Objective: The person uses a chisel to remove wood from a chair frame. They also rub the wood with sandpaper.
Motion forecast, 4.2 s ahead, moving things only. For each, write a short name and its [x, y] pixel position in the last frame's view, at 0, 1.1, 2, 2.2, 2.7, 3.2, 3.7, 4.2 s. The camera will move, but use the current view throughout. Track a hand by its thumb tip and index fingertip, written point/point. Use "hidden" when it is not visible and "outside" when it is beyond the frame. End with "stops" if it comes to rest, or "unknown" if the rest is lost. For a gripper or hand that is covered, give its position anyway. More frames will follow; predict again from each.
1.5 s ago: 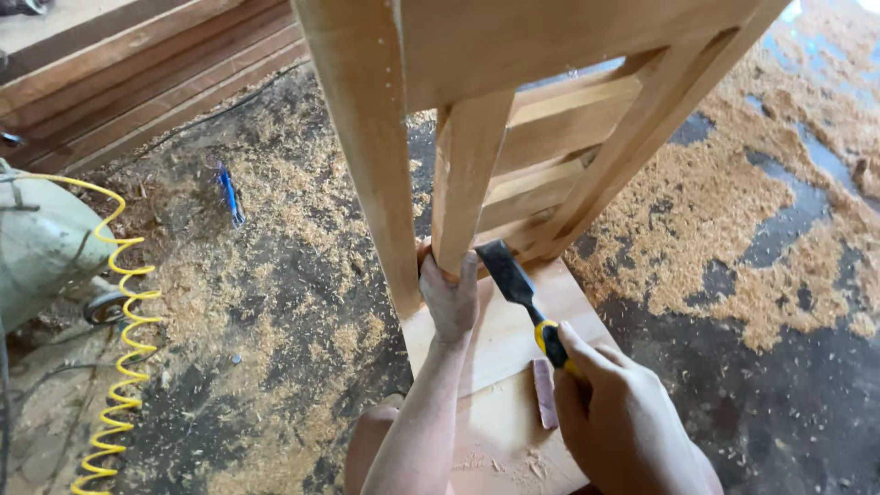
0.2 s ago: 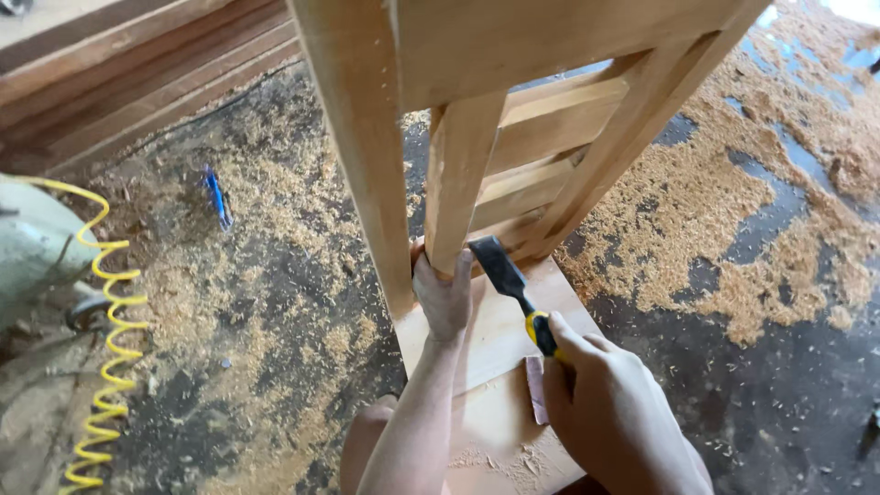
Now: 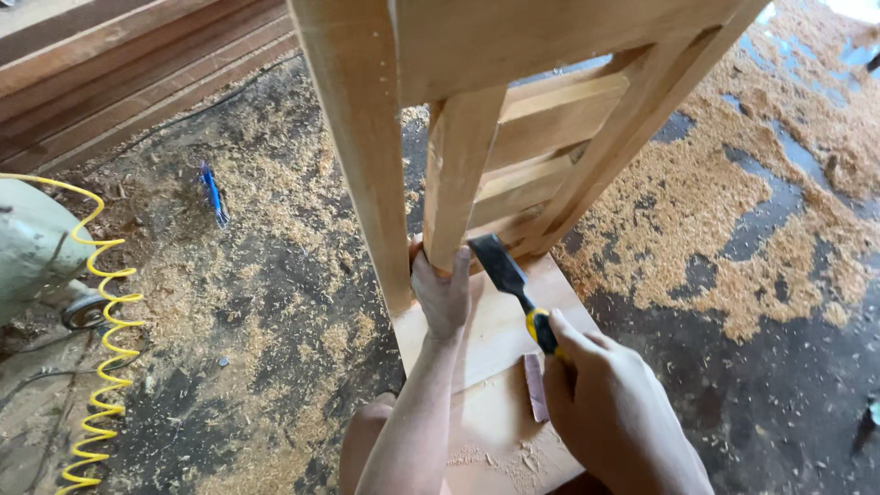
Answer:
chisel with yellow and black handle: [527, 304] [527, 304] [522, 308] [518, 302] [584, 328] [581, 279] [569, 282] [563, 286]
left hand: [465, 248]/[440, 238] [466, 253]/[439, 240] [459, 250]/[432, 238] [461, 248]/[435, 234] [471, 241]/[437, 222] [480, 230]/[423, 198] [492, 232]/[439, 203] [490, 232]/[435, 204]
right hand: [551, 356]/[547, 313] [541, 350]/[540, 320] [537, 353]/[534, 307] [536, 359]/[534, 313] [624, 388]/[614, 341] [642, 349]/[626, 299] [622, 366]/[607, 299] [613, 380]/[595, 321]

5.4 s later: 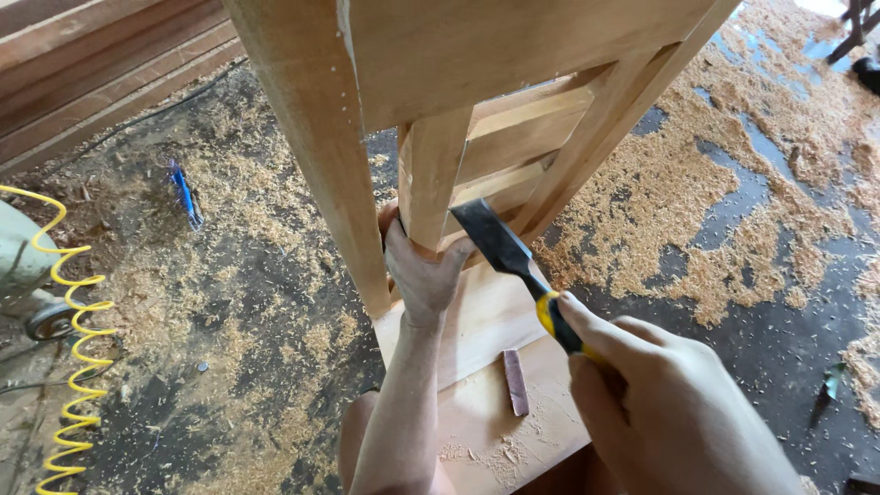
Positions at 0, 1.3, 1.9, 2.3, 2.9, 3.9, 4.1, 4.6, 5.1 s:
left hand: [474, 241]/[408, 202] [486, 246]/[412, 205] [482, 244]/[408, 208] [483, 244]/[411, 210] [480, 245]/[408, 212] [507, 279]/[394, 206] [502, 278]/[396, 205] [503, 273]/[396, 203] [509, 275]/[393, 204]
right hand: [575, 371]/[560, 313] [589, 382]/[574, 317] [566, 353]/[553, 289] [587, 366]/[574, 304] [572, 362]/[557, 291] [583, 374]/[564, 308] [585, 377]/[564, 306] [579, 373]/[564, 307] [578, 372]/[563, 304]

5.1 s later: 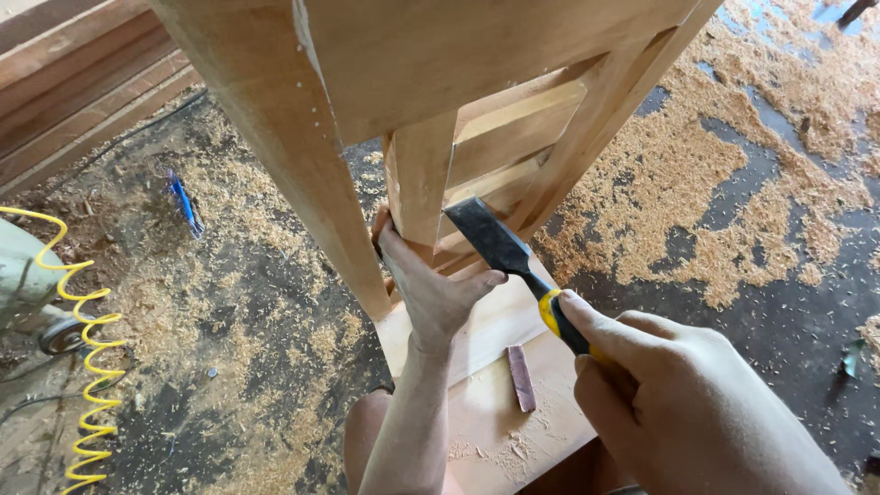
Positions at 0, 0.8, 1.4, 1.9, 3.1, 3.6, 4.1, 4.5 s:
chisel with yellow and black handle: [538, 287] [532, 279] [536, 286] [512, 255] [540, 277] [542, 283] [547, 293] [576, 376]
left hand: [510, 276]/[386, 208] [509, 277]/[384, 211] [514, 280]/[386, 211] [495, 246]/[388, 213] [516, 269]/[389, 211] [514, 266]/[386, 215] [502, 268]/[386, 216] [523, 289]/[467, 228]
right hand: [584, 380]/[566, 306] [581, 378]/[561, 309] [590, 385]/[569, 310] [542, 339]/[526, 272] [590, 373]/[577, 315] [566, 363]/[550, 291] [575, 362]/[573, 299] [574, 410]/[567, 398]

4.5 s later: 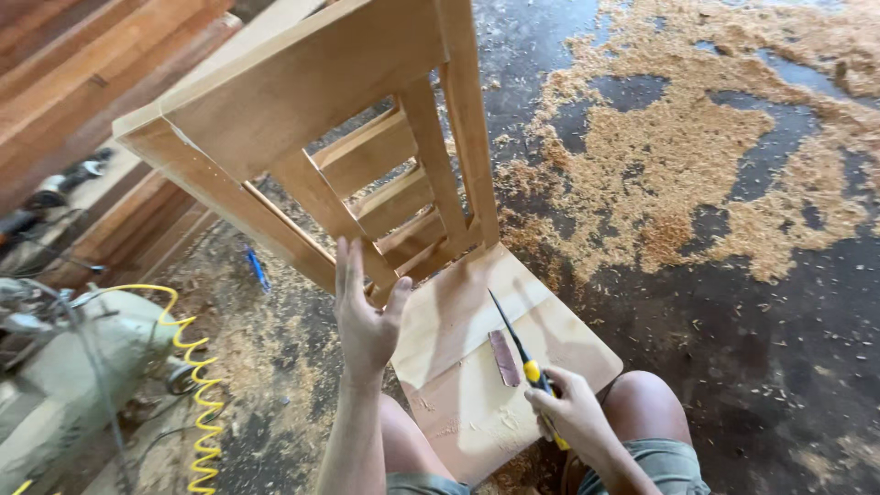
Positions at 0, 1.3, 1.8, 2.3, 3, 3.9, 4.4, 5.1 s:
chisel with yellow and black handle: [527, 362] [507, 387] [513, 378] [513, 375] [500, 298] [497, 276] stops
wooden chair: [426, 268] hidden hidden [403, 262] stops
right hand: [523, 393]/[523, 385] [504, 414]/[504, 401] [507, 408]/[510, 398] [509, 400]/[508, 388] [505, 321]/[507, 295] [510, 301]/[514, 279] [508, 304]/[510, 281] [502, 297]/[507, 276]

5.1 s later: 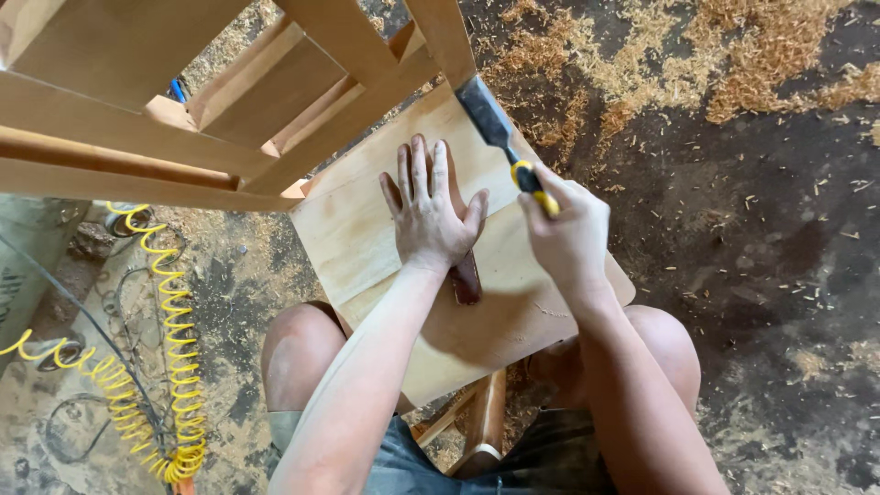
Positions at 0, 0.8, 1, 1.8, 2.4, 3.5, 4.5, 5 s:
chisel with yellow and black handle: [513, 158] [527, 147] [520, 156] [586, 186] [568, 208] [519, 166] [580, 133] [607, 127]
wooden chair: [366, 133] [366, 133] [366, 133] [392, 147] [345, 176] [336, 177] [334, 172] [374, 153]
left hand: [483, 194]/[436, 143] [482, 195]/[434, 144] [478, 195]/[431, 145] outside [303, 52]/[266, 25] [312, 47]/[281, 29] [329, 4]/[326, 28] outside
right hand: [526, 191]/[538, 156] [540, 189]/[551, 154] [531, 191]/[540, 155] [589, 216]/[596, 193] [582, 239]/[580, 212] [539, 203]/[540, 171] [591, 162]/[586, 147] [610, 149]/[617, 133]

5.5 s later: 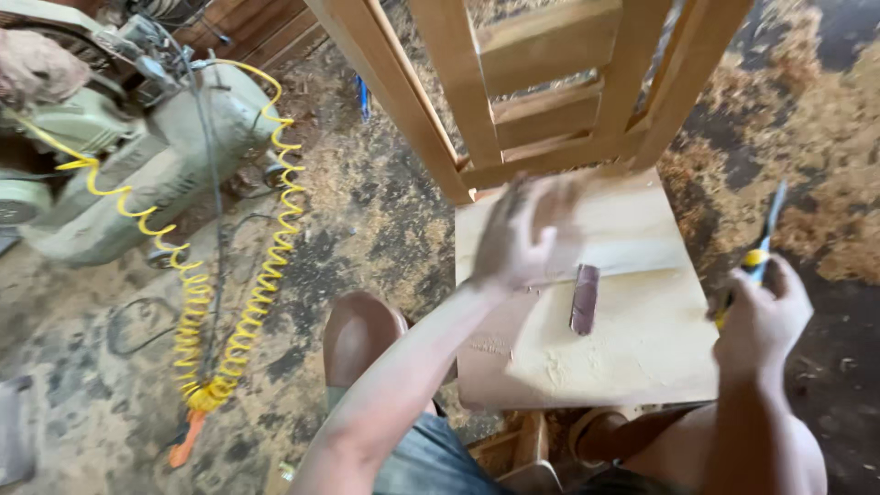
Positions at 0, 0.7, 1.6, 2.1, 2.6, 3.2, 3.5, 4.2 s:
chisel with yellow and black handle: [760, 250] [581, 256] [530, 222] [528, 230] [531, 230] [527, 204] [524, 211] [533, 244]
left hand: [553, 226]/[549, 172] [539, 231]/[531, 210] [524, 177]/[536, 205] [524, 180]/[538, 210] [526, 177]/[539, 204] [521, 170]/[537, 195] [522, 173]/[536, 200] [526, 195]/[538, 223]
right hand: [736, 268]/[740, 265] [584, 309]/[598, 261] [528, 272]/[532, 219] [526, 274]/[530, 228] [524, 273]/[532, 228] [522, 259]/[531, 216] [514, 252]/[521, 206] [534, 303]/[539, 248]

